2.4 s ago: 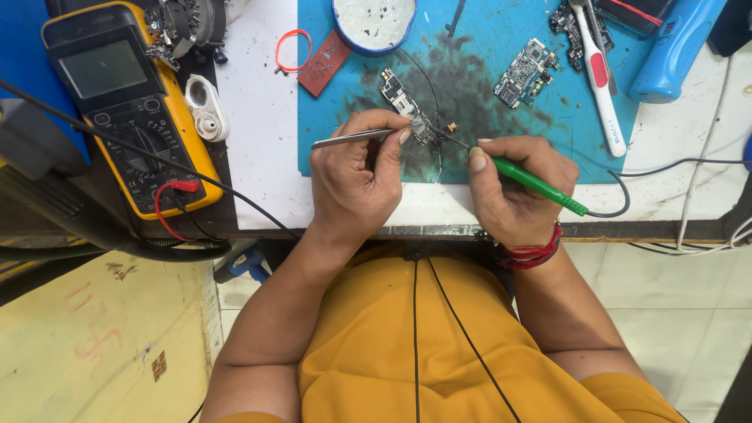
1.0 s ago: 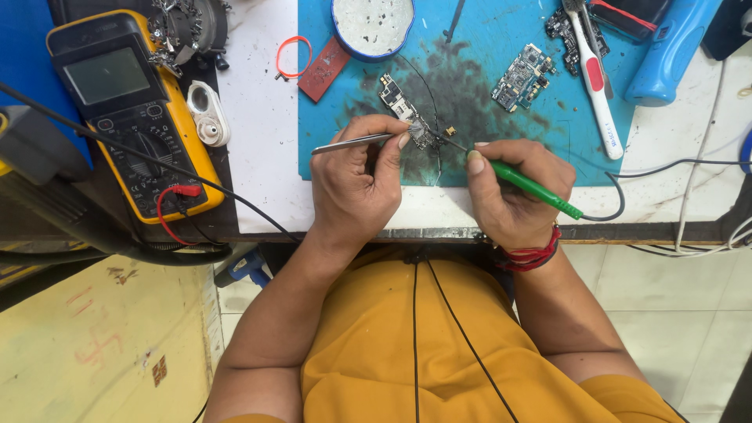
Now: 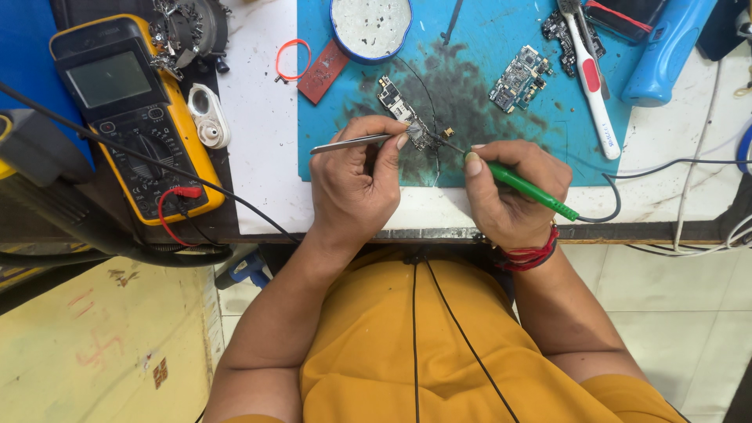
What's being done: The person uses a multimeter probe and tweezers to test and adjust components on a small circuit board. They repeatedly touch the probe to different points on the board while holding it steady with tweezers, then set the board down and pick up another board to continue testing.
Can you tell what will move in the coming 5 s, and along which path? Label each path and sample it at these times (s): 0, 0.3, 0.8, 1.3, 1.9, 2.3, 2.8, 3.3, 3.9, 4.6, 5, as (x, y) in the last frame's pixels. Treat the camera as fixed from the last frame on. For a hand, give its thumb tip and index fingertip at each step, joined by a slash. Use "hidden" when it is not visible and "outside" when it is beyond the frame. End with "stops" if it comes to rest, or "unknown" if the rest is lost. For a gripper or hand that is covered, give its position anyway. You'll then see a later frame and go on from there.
green-handled probe: (505, 176) (505, 176) (506, 176) (506, 176) (522, 178) (506, 182) stops
right hand: (473, 153)/(483, 152) (475, 154)/(484, 151) (474, 154)/(483, 152) (475, 154)/(483, 151) (488, 148)/(494, 143) (479, 152)/(486, 161) stops

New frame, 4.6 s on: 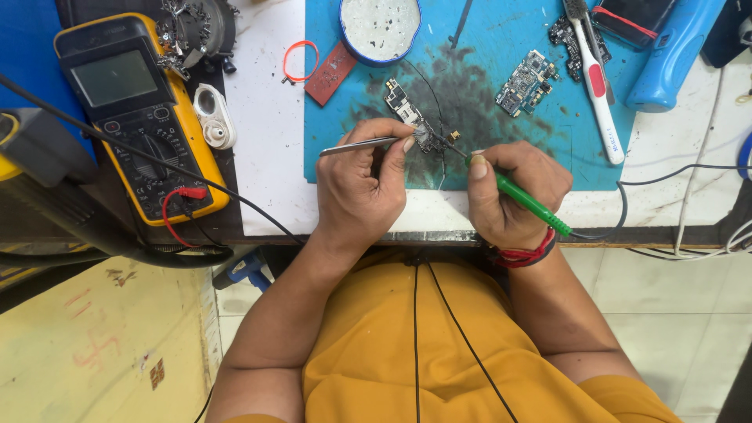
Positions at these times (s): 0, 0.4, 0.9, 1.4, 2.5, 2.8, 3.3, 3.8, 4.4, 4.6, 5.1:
metal tweezers: (371, 142) (372, 142) (372, 142) (372, 142) (371, 142) (372, 143) (365, 139) (356, 138) stops
green-handled probe: (504, 184) (505, 184) (505, 185) (506, 185) (503, 184) (504, 184) (502, 183) (496, 184) (495, 180) (490, 183) (488, 183)
right hand: (478, 154)/(486, 163) (478, 154)/(488, 163) (477, 154)/(487, 164) (478, 154)/(487, 164) (475, 155)/(484, 162) (475, 153)/(484, 161) (473, 155)/(479, 162) (468, 155)/(476, 160) (464, 155)/(474, 155) (459, 159)/(470, 157) (459, 159)/(469, 158)

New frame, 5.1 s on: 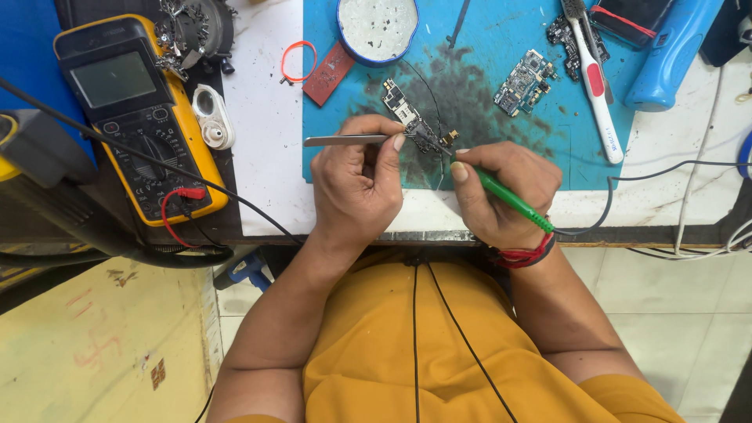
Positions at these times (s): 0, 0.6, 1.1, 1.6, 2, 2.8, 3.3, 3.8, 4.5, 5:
metal tweezers: (358, 140) (356, 133) (351, 142) (350, 146) (354, 137) (370, 134) (373, 137) (374, 139) (372, 137) (368, 149)
green-handled probe: (488, 183) (491, 182) (473, 175) (469, 187) (490, 177) (512, 166) (506, 167) (508, 169) (509, 173) (532, 128)
long narrow circuit board: (409, 116) (409, 116) (411, 120) (441, 108) stops
left hand: (399, 133)/(396, 129) (398, 128)/(395, 121) (397, 138)/(393, 131) (396, 144)/(386, 128) (400, 134)/(393, 117) (408, 126)/(406, 116) (409, 131)/(406, 124) (409, 134)/(406, 126) (407, 130)/(404, 122) (410, 147)/(403, 135)
right hand: (458, 159)/(468, 158) (464, 159)/(471, 161) (441, 167)/(448, 136) (441, 170)/(450, 150) (456, 174)/(479, 128) (486, 146)/(499, 144) (482, 149)/(493, 147) (482, 151)/(492, 150) (488, 153)/(497, 153) unknown

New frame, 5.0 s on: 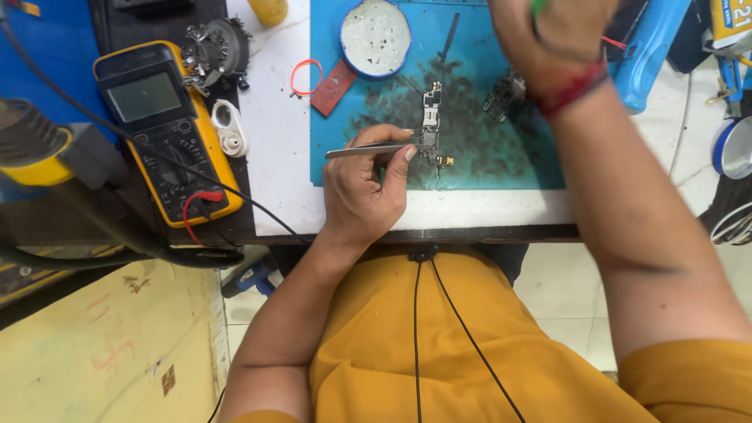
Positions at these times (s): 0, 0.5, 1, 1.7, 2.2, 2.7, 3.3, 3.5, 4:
metal tweezers: (374, 149) (353, 159) (321, 169) (354, 146) (357, 142) stops
green-handled probe: (513, 129) (537, 65) (442, 121) (512, 144) (502, 140) stops
long narrow circuit board: (430, 122) (430, 122) (419, 139) (430, 122) stops
left hand: (410, 147)/(404, 137) (394, 155)/(388, 138) (362, 161)/(348, 145) (395, 135)/(390, 126) stops

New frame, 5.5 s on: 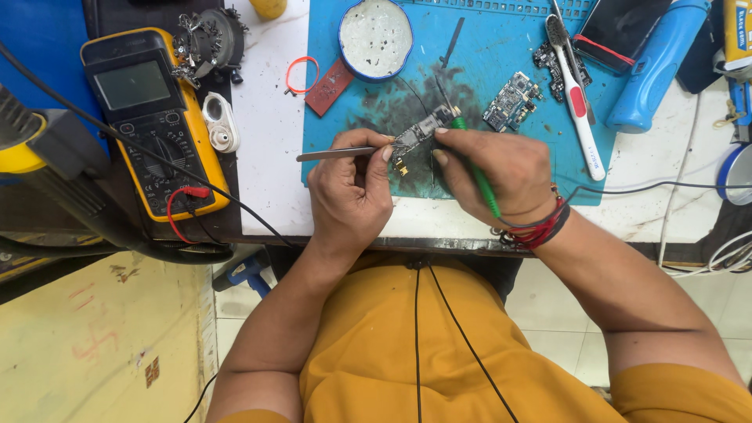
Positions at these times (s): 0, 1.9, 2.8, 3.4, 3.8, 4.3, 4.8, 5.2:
green-handled probe: (470, 155) (495, 163) stops
right hand: (440, 155)/(441, 133) (466, 153)/(478, 151) stops

